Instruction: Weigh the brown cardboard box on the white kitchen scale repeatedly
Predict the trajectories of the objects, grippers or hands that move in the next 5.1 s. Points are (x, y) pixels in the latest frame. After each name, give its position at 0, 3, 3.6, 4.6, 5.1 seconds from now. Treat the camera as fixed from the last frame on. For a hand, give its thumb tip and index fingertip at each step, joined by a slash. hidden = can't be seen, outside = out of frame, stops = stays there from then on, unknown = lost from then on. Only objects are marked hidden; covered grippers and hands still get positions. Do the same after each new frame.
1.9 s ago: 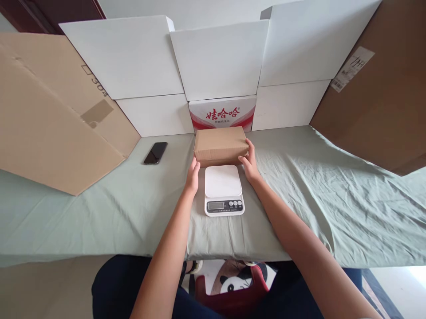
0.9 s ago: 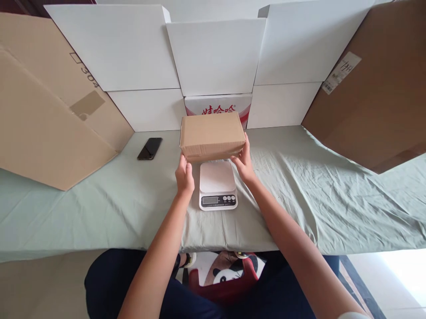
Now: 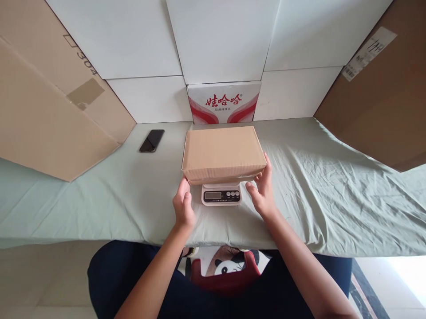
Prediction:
small brown cardboard box: (223, 154) (220, 135) (221, 127) (223, 156) (223, 156)
right hand: (247, 182)/(263, 153) (239, 150)/(243, 132) (243, 150)/(251, 128) (251, 179)/(259, 160) (252, 179)/(260, 159)

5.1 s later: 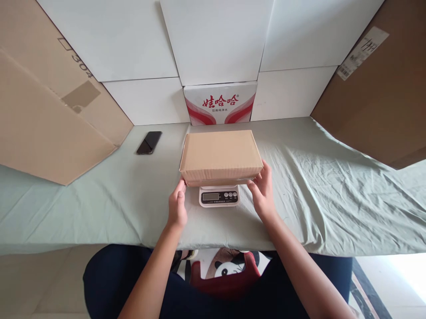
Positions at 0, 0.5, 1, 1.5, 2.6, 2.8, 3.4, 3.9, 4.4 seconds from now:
small brown cardboard box: (220, 157) (219, 156) (216, 132) (216, 135) (213, 158) (222, 156) (220, 158) (220, 157) (218, 137)
left hand: (180, 190)/(186, 174) (179, 183)/(186, 164) (181, 143)/(192, 137) (178, 144)/(183, 137) (177, 186)/(181, 167) (185, 186)/(188, 167) (185, 188)/(187, 167) (184, 188)/(184, 167) (183, 162)/(186, 145)

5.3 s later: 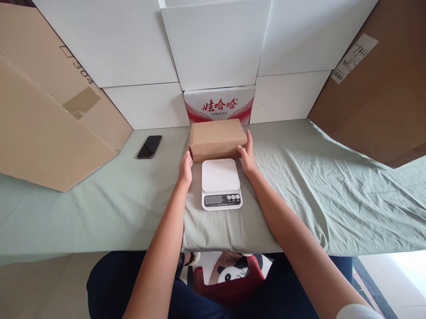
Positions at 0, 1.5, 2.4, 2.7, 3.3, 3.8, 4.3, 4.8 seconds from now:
small brown cardboard box: (218, 139) (223, 159) (223, 159) (223, 159) (222, 146) (217, 137) stops
left hand: (188, 152)/(191, 144) (188, 194)/(191, 174) (186, 191)/(191, 174) (186, 191)/(190, 173) (182, 176)/(186, 155) (189, 149)/(196, 145) (187, 149)/(191, 143) (190, 149)/(196, 145)

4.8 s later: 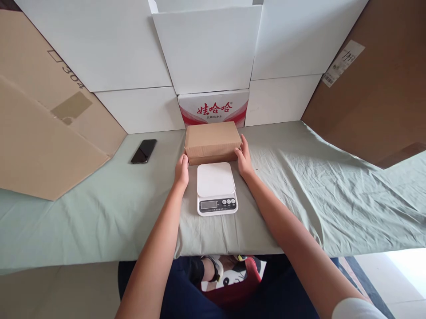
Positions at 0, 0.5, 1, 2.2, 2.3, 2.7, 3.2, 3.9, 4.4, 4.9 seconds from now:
small brown cardboard box: (212, 142) (212, 142) (212, 142) (216, 166) (216, 167) (216, 167) (216, 167) (216, 167) (212, 135) (214, 142)
right hand: (235, 148)/(240, 134) (235, 147)/(240, 135) (232, 150)/(237, 135) (242, 186)/(255, 160) (242, 186)/(255, 160) (240, 187)/(255, 160) (246, 185)/(261, 158) (243, 186)/(255, 159) (233, 146)/(243, 125) (237, 147)/(245, 132)

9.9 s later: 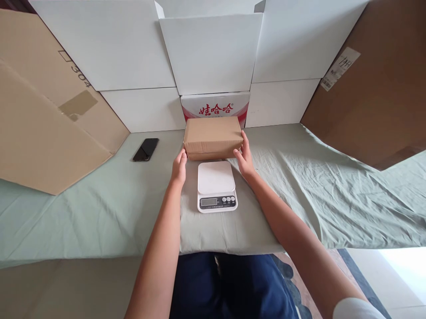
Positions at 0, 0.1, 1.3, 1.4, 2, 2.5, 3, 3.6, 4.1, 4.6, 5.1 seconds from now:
small brown cardboard box: (213, 138) (212, 134) (217, 162) (217, 162) (217, 159) (214, 138) (214, 142) (214, 142) (211, 132) (216, 161) (216, 162)
left hand: (184, 152)/(189, 145) (181, 153)/(186, 144) (177, 200)/(182, 178) (176, 200)/(179, 177) (175, 195)/(181, 174) (186, 150)/(191, 145) (185, 152)/(191, 148) (182, 152)/(189, 147) (177, 157)/(183, 146) (178, 197)/(183, 176) (177, 195)/(181, 174)
right hand: (235, 149)/(241, 130) (235, 150)/(243, 129) (246, 183)/(254, 157) (247, 182)/(256, 157) (250, 180)/(257, 154) (236, 146)/(241, 131) (235, 149)/(238, 135) (236, 149)/(240, 134) (234, 156)/(250, 129) (244, 185)/(258, 158) (245, 184)/(257, 156)

